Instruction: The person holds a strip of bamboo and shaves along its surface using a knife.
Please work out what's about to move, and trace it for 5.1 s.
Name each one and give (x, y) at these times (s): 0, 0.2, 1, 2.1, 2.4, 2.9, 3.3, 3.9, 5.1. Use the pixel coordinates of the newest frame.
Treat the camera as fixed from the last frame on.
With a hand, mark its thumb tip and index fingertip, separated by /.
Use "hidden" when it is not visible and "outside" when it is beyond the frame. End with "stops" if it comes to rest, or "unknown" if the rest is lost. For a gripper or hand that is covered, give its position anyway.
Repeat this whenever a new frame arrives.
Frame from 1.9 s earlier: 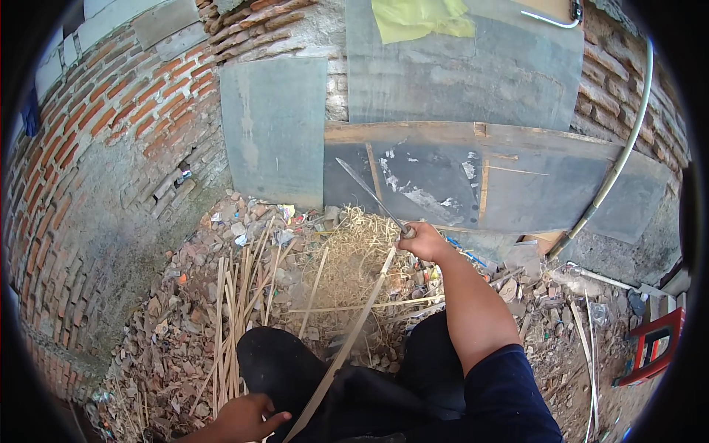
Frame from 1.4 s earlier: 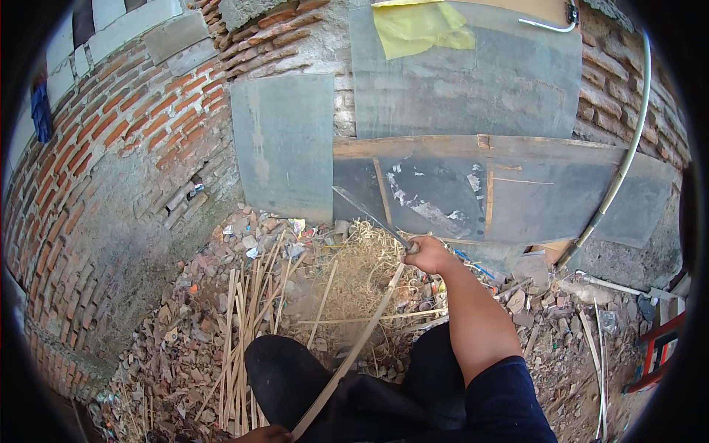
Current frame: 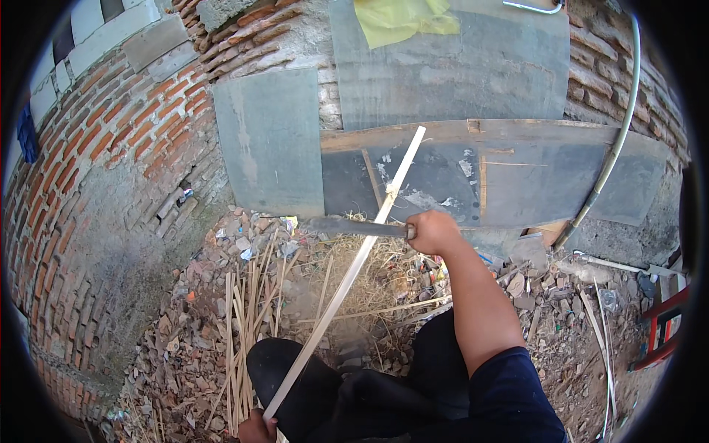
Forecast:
long pale bamboo strip: (347, 284) (353, 279) (353, 269) (387, 298) (388, 299) (385, 292) (385, 282) (392, 287) (393, 284)
large machete-style knife: (362, 228) (382, 190) (367, 215) (426, 204) (408, 269) (385, 285) (426, 190) (400, 261) (446, 194)
right hand: (414, 237)/(412, 230) (429, 219)/(430, 215) (418, 235)/(416, 227) (463, 239)/(464, 230) (462, 251)/(461, 244) (441, 280)/(436, 269) (467, 231)/(467, 220) (458, 273)/(459, 261) (501, 201)/(504, 197)

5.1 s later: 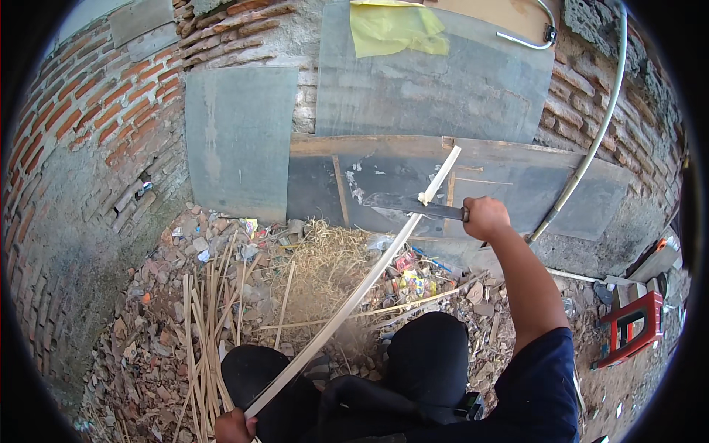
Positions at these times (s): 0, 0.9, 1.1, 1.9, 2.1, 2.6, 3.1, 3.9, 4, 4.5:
long pale bamboo strip: (360, 291) (363, 293) (378, 282) (334, 294) (331, 293) (349, 297) (355, 304) (364, 310) (367, 307) (377, 309)
large machete-style knife: (417, 206) (449, 170) (516, 174) (395, 244) (376, 262) (404, 209) (393, 232) (414, 232) (403, 233) (462, 199)
left hand: (252, 417)/(244, 413) (253, 419)/(242, 416) (253, 419)/(245, 415) (250, 422)/(241, 417) (252, 424)/(237, 411) (250, 422)/(232, 405) (249, 414)/(231, 405) (251, 414)/(229, 409) stops
right hand: (470, 215)/(471, 211) (477, 202)/(480, 201) (501, 207)/(502, 207) (443, 275)/(448, 259) (427, 281)/(430, 266) (441, 241)/(443, 231) (441, 254)/(442, 244) (457, 248)/(457, 242) (447, 255)/(448, 246) (484, 242)/(488, 236)

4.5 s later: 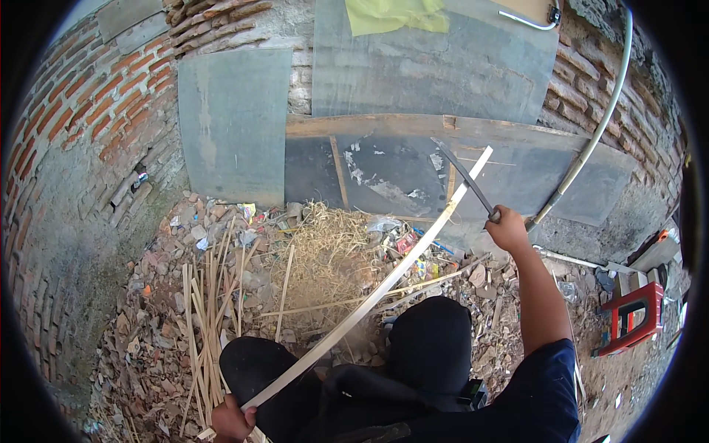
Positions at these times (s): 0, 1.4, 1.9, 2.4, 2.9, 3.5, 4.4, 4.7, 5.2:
long pale bamboo strip: (379, 292) (391, 284) (380, 294) (378, 281) (361, 273) (340, 236) (194, 58) outside (259, 41)
large machete-style knife: (466, 178) (440, 217) (415, 232) (430, 220) (444, 191) (392, 156) (308, 78) outside (316, 71)
left hand: (254, 406)/(232, 402) (253, 407)/(233, 401) (252, 408)/(230, 402) (252, 403)/(232, 388) (252, 402)/(236, 392) (259, 399)/(243, 397) (201, 253)/(208, 252) (286, 215)/(292, 213) (264, 230)/(203, 201)
right hand: (489, 223)/(493, 217) (488, 242)/(489, 230) (471, 249)/(470, 238) (474, 249)/(476, 238) (448, 246)/(453, 242) (365, 227)/(370, 225) (290, 191)/(308, 189) (280, 129)/(303, 120) (356, 178)/(373, 166)

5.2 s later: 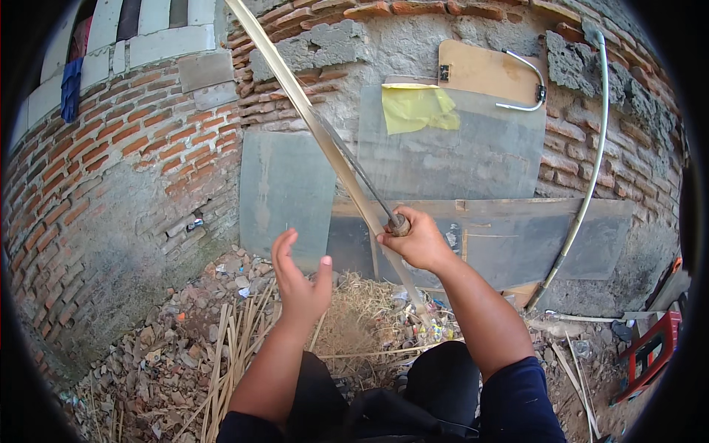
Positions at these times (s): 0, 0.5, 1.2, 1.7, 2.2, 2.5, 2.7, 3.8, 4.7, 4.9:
long pale bamboo strip: (329, 150) (347, 279) (352, 329) (331, 342) (338, 342) (340, 343) (342, 339) (349, 333) (353, 330) (351, 328)
large machete-style knife: (360, 172) (350, 256) (392, 246) (342, 308) (347, 321) (382, 269) (383, 262) (378, 273) (399, 251) (368, 273)
left hand: (323, 258)/(293, 233) (244, 272)/(247, 237) (264, 383)/(252, 384) (254, 436)/outside (263, 436)/(249, 424) (265, 435)/(251, 427) (266, 435)/(254, 427) (269, 434)/(257, 430) (272, 432)/(259, 431) (274, 429)/(263, 426)
right hand: (379, 237)/(390, 230) (408, 286)/(408, 272) (445, 274)/(449, 262) (389, 308)/(388, 301) (395, 312)/(391, 308) (418, 289)/(418, 284) (415, 291)/(415, 285) (415, 298)/(412, 290) (429, 283)/(431, 274) (410, 293)/(409, 284)

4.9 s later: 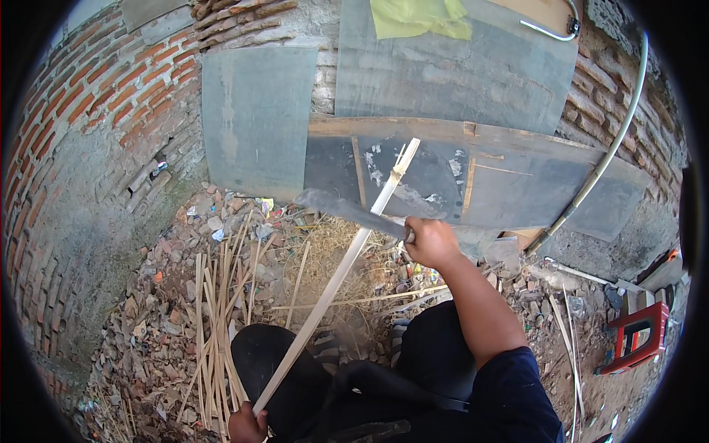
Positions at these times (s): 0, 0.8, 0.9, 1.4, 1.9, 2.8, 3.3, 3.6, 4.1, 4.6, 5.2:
long pale bamboo strip: (338, 278) (353, 291) (351, 290) (351, 289) (354, 286) (352, 285) (348, 278) (353, 279) (347, 273) (339, 264) (350, 277)
large machete-style knife: (357, 214) (415, 202) (414, 199) (416, 193) (393, 236) (418, 189) (378, 211) (363, 289) (416, 177) (351, 265) (408, 183)
right hand: (410, 240)/(410, 229) (454, 238)/(456, 231) (451, 241)/(451, 232) (443, 248)/(446, 240) (447, 233)/(448, 227) (464, 215)/(465, 209) (428, 247)/(427, 233) (420, 257)/(418, 250) (447, 232)/(445, 223) (415, 236)/(415, 228) (447, 222)/(444, 213)

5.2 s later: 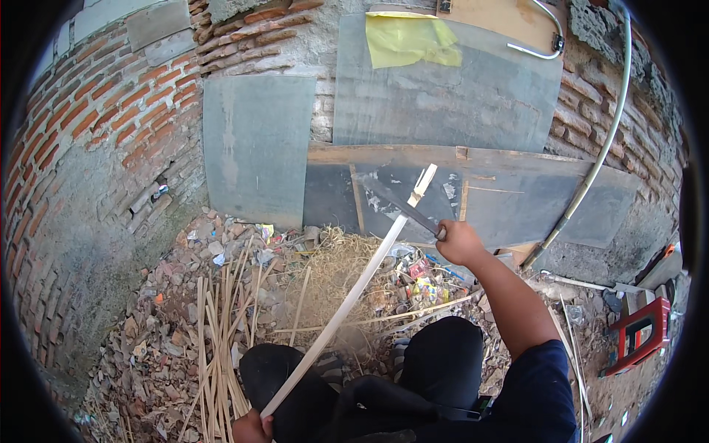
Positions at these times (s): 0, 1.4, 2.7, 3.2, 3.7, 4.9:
long pale bamboo strip: (351, 298) (354, 297) (353, 301) (355, 296) (364, 304) (363, 302)
large machete-style knife: (403, 206) (361, 305) (414, 210) (412, 211) (419, 213) (423, 211)
right hand: (442, 241)/(439, 233) (423, 285)/(420, 278) (460, 234)/(461, 224) (446, 252)/(451, 239) (470, 229)/(469, 221) (471, 236)/(470, 228)

